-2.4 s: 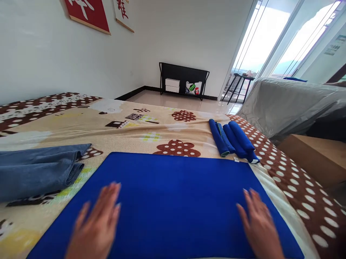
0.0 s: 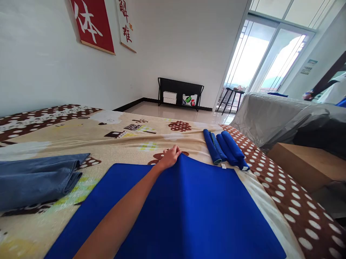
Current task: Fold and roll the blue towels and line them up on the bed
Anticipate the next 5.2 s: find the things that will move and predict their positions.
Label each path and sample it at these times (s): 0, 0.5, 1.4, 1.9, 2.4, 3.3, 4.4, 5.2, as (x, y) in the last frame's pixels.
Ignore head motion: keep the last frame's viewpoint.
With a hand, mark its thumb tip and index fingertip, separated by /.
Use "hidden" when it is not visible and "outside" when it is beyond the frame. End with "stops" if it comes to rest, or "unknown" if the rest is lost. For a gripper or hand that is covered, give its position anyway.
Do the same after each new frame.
blue towel with white tag: (177, 207) (200, 171) (172, 182) (173, 189) (173, 191) stops
left hand: (183, 151)/(181, 150) (121, 99)/(112, 94) (124, 208)/(126, 202) (121, 226)/(123, 218) (117, 236)/(121, 226) (160, 229)/(165, 209) (169, 180)/(175, 169) (165, 161)/(162, 152)

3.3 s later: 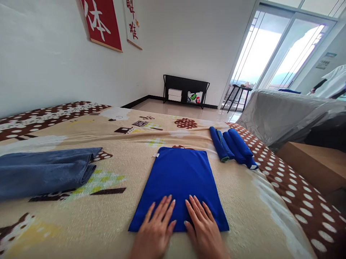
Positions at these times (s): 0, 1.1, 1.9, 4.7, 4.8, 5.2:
blue towel with white tag: (181, 186) (181, 186) (181, 186) (181, 190) (181, 190) (180, 193)
left hand: (170, 222)/(175, 203) (177, 176)/(183, 165) (173, 157)/(169, 148) (160, 236)/(171, 226) (153, 238)/(165, 225) unknown
right hand: (191, 221)/(189, 202) (183, 176)/(180, 165) (198, 156)/(203, 149) (184, 235)/(174, 228) (193, 236)/(180, 227) (229, 238)/(224, 230)

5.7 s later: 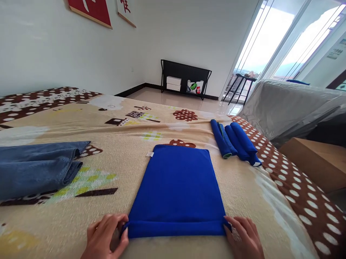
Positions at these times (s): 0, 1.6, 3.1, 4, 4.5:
left hand: (124, 229)/(127, 222) (123, 245)/(136, 224) (169, 244)/(178, 227) (148, 224)/(150, 200) unknown
right hand: (227, 228)/(225, 220) (229, 240)/(222, 223) (189, 237)/(182, 223) (209, 222)/(212, 199) (228, 236)/(221, 224)

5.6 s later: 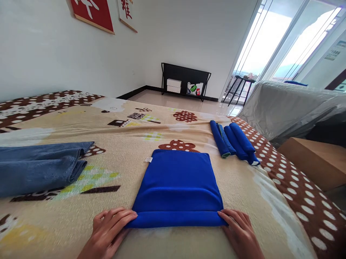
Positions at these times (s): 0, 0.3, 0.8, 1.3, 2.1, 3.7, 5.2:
blue towel with white tag: (178, 189) (179, 189) (178, 196) (180, 192) (179, 190) (177, 200) (176, 197)
left hand: (127, 226)/(137, 216) (128, 225)/(137, 216) (124, 231)/(131, 218) (148, 221)/(153, 203) (170, 217)/(181, 201) (125, 226)/(135, 212) (175, 220)/(180, 206)
right hand: (224, 225)/(219, 214) (224, 224)/(219, 213) (228, 226)/(224, 219) (209, 222)/(209, 203) (187, 215)/(183, 200) (226, 221)/(218, 213) (178, 221)/(177, 203)

